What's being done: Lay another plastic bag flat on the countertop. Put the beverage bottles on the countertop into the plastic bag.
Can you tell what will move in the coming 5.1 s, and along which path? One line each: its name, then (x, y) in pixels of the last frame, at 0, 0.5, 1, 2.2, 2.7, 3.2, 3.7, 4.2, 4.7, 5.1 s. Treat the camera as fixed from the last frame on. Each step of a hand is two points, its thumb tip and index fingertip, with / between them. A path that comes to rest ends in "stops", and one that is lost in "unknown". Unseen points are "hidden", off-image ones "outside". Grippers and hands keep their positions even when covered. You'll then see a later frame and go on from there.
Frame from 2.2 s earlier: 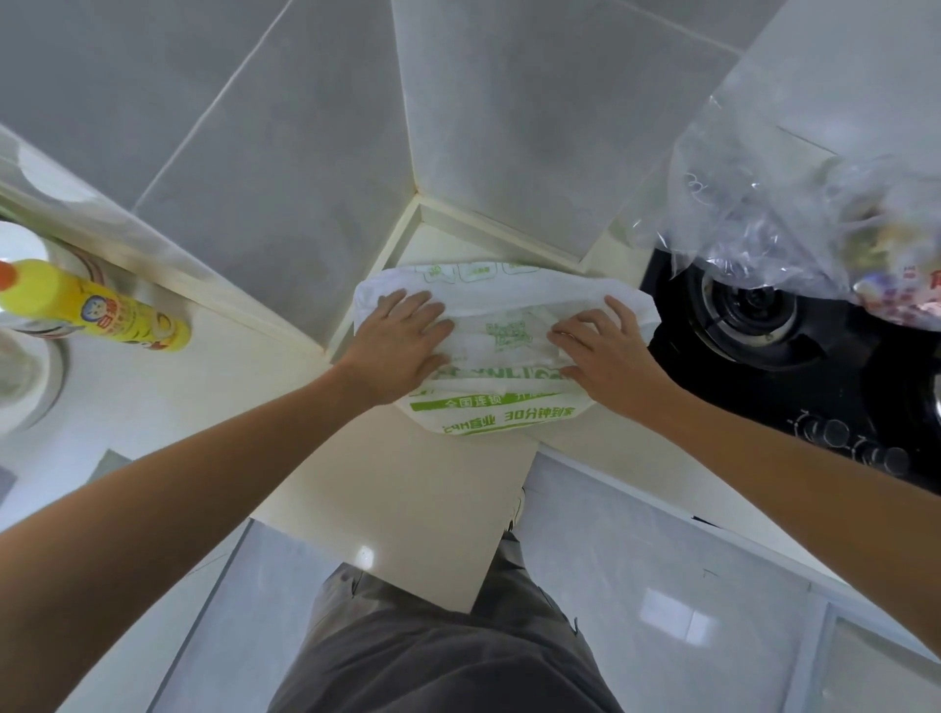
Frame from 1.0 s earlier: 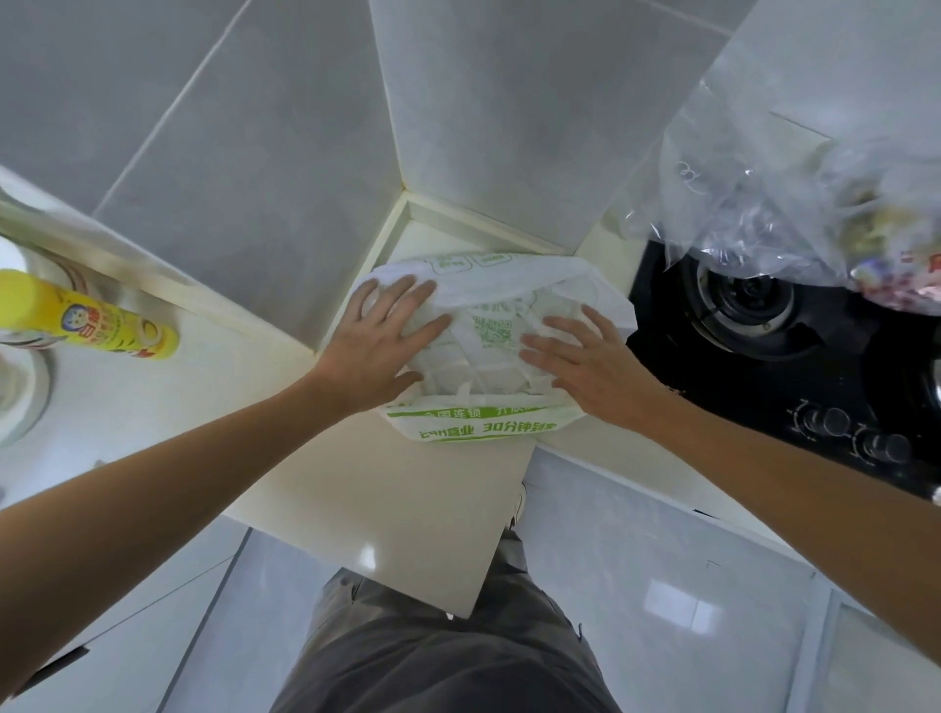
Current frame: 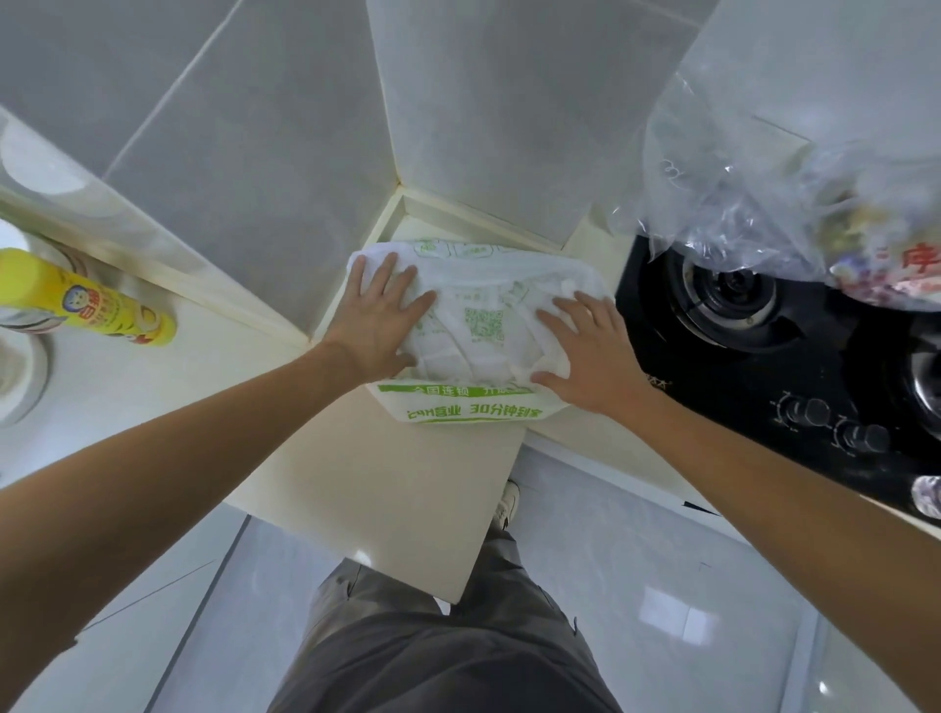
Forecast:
clear water bottle with white cap: hidden hidden outside outside outside outside (527, 557) (436, 285) (423, 244) (424, 239)
orange drink bottle with black cap: hidden hidden outside outside outside outside (656, 471) (507, 304) (468, 249) (469, 242)
left hand: (418, 359)/(430, 286) (466, 373)/(449, 292) (681, 521)/(693, 417) outside outside outside (547, 531)/(495, 502) (444, 239)/(412, 245) (432, 202)/(405, 212) (409, 229)/(403, 176)
right hand: (530, 376)/(544, 312) (523, 376)/(553, 311) (728, 538)/(798, 483) outside outside outside (673, 442)/(686, 415) (498, 268)/(525, 266) (458, 225)/(479, 216) (470, 227)/(477, 185)

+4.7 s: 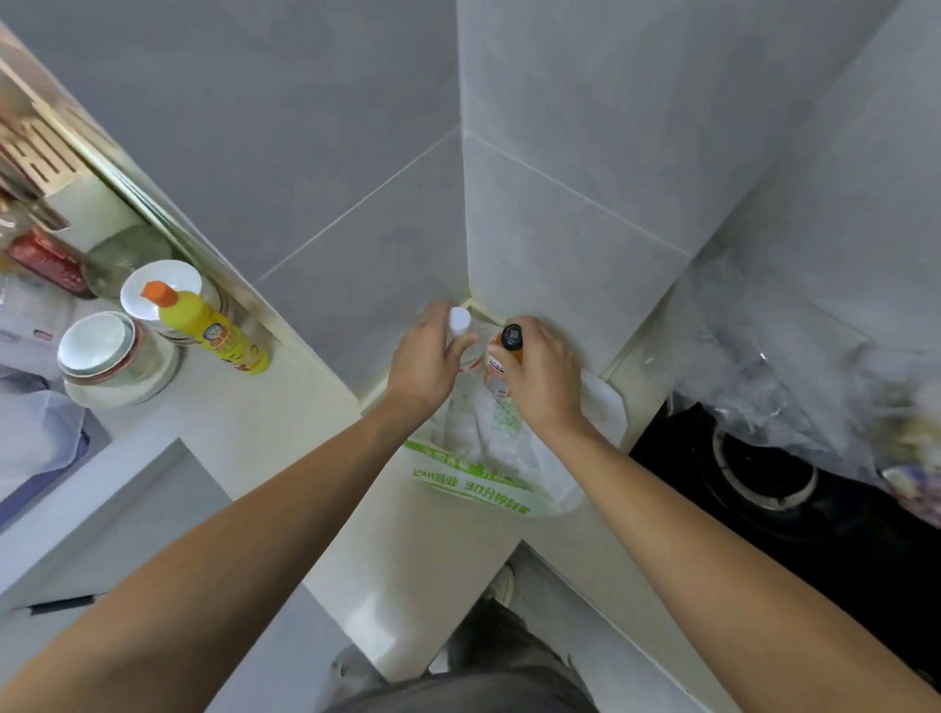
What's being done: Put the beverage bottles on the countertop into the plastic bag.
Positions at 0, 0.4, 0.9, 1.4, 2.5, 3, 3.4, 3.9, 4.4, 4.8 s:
orange drink bottle with black cap: (503, 365) (506, 359) (510, 353) stops
pink drink bottle with black cap: outside outside outside outside outside outside outside outside outside (452, 458)
white and blue drink bottle with black cap: outside outside outside outside outside outside outside outside outside (544, 479)
left hand: (475, 326)/(455, 327) (453, 341)/(460, 302) (520, 442)/(544, 369) outside outside outside outside outside outside (477, 497)/(437, 477)
right hand: (493, 346)/(514, 343) (502, 350)/(516, 320) (594, 478)/(646, 430) outside outside outside outside outside outside (527, 498)/(549, 426)

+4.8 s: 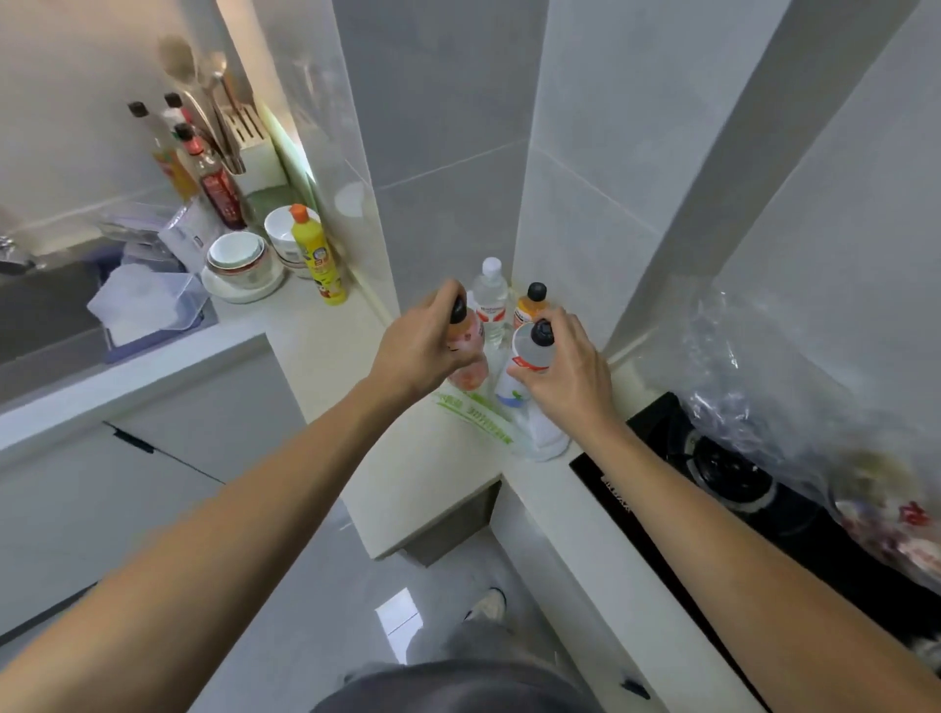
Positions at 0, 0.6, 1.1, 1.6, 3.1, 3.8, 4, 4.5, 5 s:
pink drink bottle with black cap: (465, 347) (467, 331) (475, 330) hidden hidden hidden hidden hidden (459, 331)
white and blue drink bottle with black cap: (525, 363) (499, 347) (494, 339) hidden hidden hidden hidden hidden (496, 337)
left hand: (475, 346)/(454, 316) (461, 329)/(461, 297) (456, 325)/(466, 294) (491, 317)/(508, 280) outside outside outside outside outside
right hand: (509, 369)/(536, 318) (481, 344)/(500, 315) (474, 334)/(495, 303) (507, 348)/(543, 322) unknown

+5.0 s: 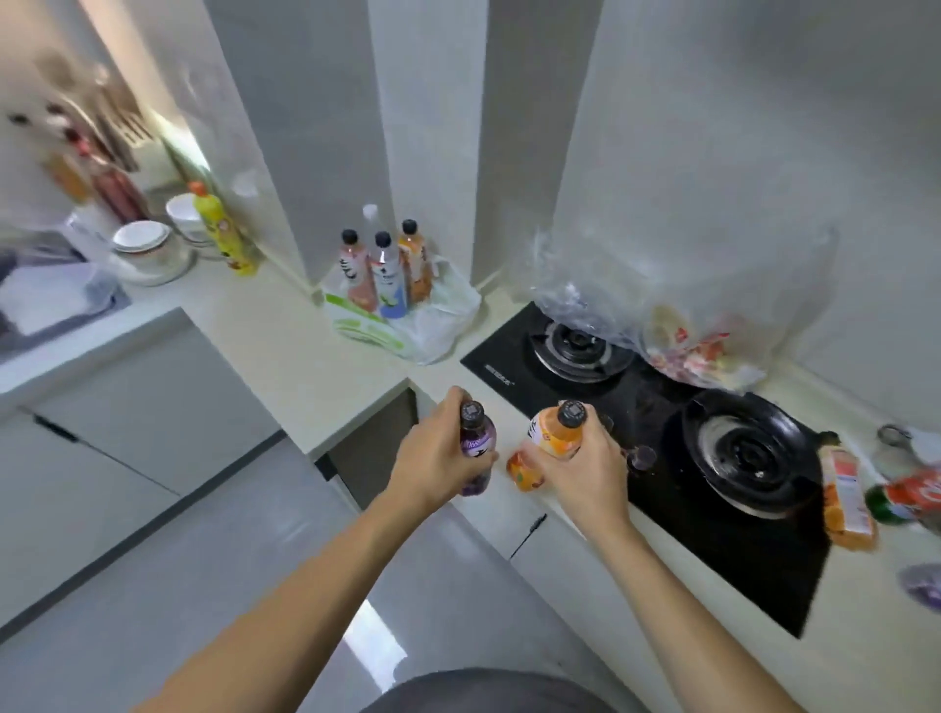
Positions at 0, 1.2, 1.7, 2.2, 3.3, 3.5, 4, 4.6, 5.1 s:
white plastic bag with green print: (409, 316) (409, 316) (409, 316) (405, 327) (398, 287) (390, 299) (368, 307) stops
purple drink bottle with black cap: (475, 447) (398, 283) stops
orange drink bottle with black cap: (547, 442) (431, 268) stops
left hand: (497, 456)/(467, 419) (406, 286)/(394, 265) (407, 275)/(401, 256) (417, 265)/(439, 241) (375, 287)/(380, 274) (361, 298)/(363, 293) (328, 303)/(335, 298) (333, 317)/(348, 288) (333, 313)/(345, 278)
right hand: (517, 450)/(555, 418) (416, 280)/(429, 252) (423, 275)/(438, 243) (419, 323)/(428, 309) (421, 301)/(420, 289) (397, 323)/(394, 317) (380, 320)/(383, 306) (391, 331)/(403, 301) (392, 330)/(418, 314)

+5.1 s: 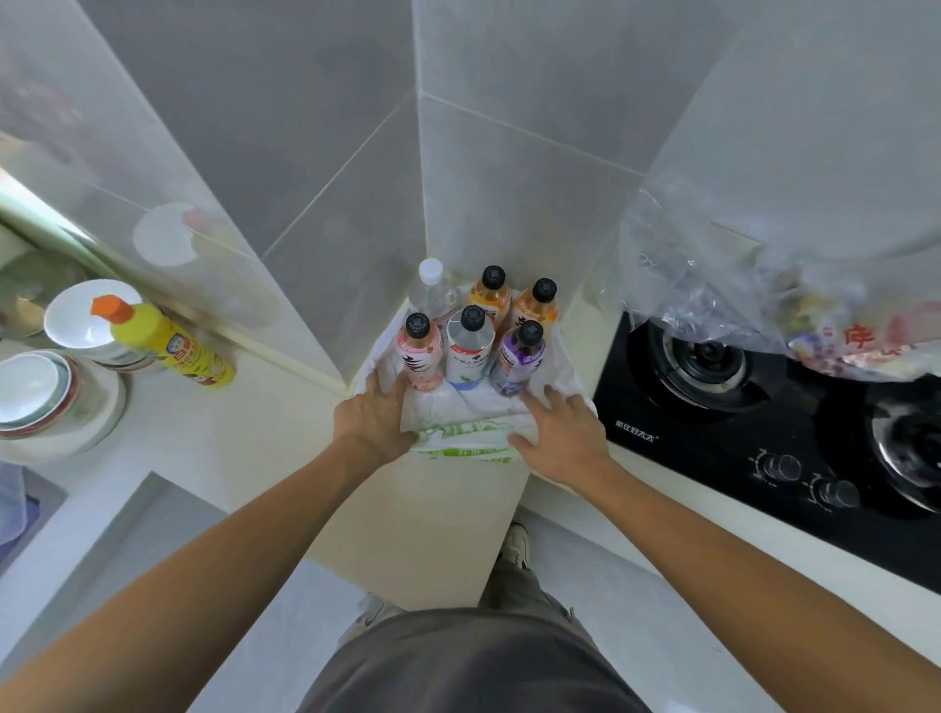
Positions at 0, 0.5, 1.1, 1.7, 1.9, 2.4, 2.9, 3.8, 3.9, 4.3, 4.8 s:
white plastic bag with green print: (470, 407) (476, 411) (497, 417) stops
left hand: (416, 432)/(406, 369) (432, 437)/(403, 436) (472, 459)/(454, 401) (829, 649)/(806, 542) outside outside outside outside outside outside outside
right hand: (512, 435)/(526, 390) (516, 434)/(533, 439) (538, 468)/(549, 424) (862, 680)/(894, 611) outside outside outside outside outside outside outside

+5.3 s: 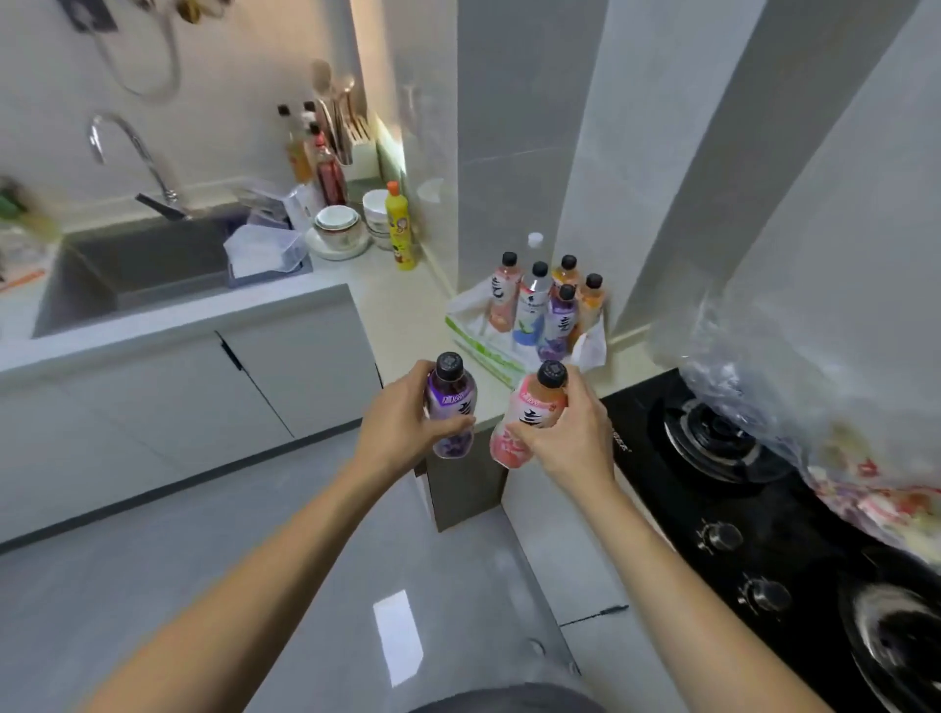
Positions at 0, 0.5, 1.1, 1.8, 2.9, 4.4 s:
purple drink bottle with black cap: (451, 406) (460, 274) (475, 280) (461, 256) (481, 290) hidden
pink drink bottle with black cap: (529, 416) (517, 291) (501, 292) (486, 274) (504, 295) hidden
left hand: (476, 421)/(444, 380) (475, 290)/(452, 268) (485, 301)/(473, 281) (470, 284)/(479, 255) (687, 487)/(733, 443) outside
right hand: (507, 429)/(542, 376) (499, 311)/(525, 281) (485, 312)/(513, 285) (479, 294)/(513, 274) (694, 531)/(784, 552) outside

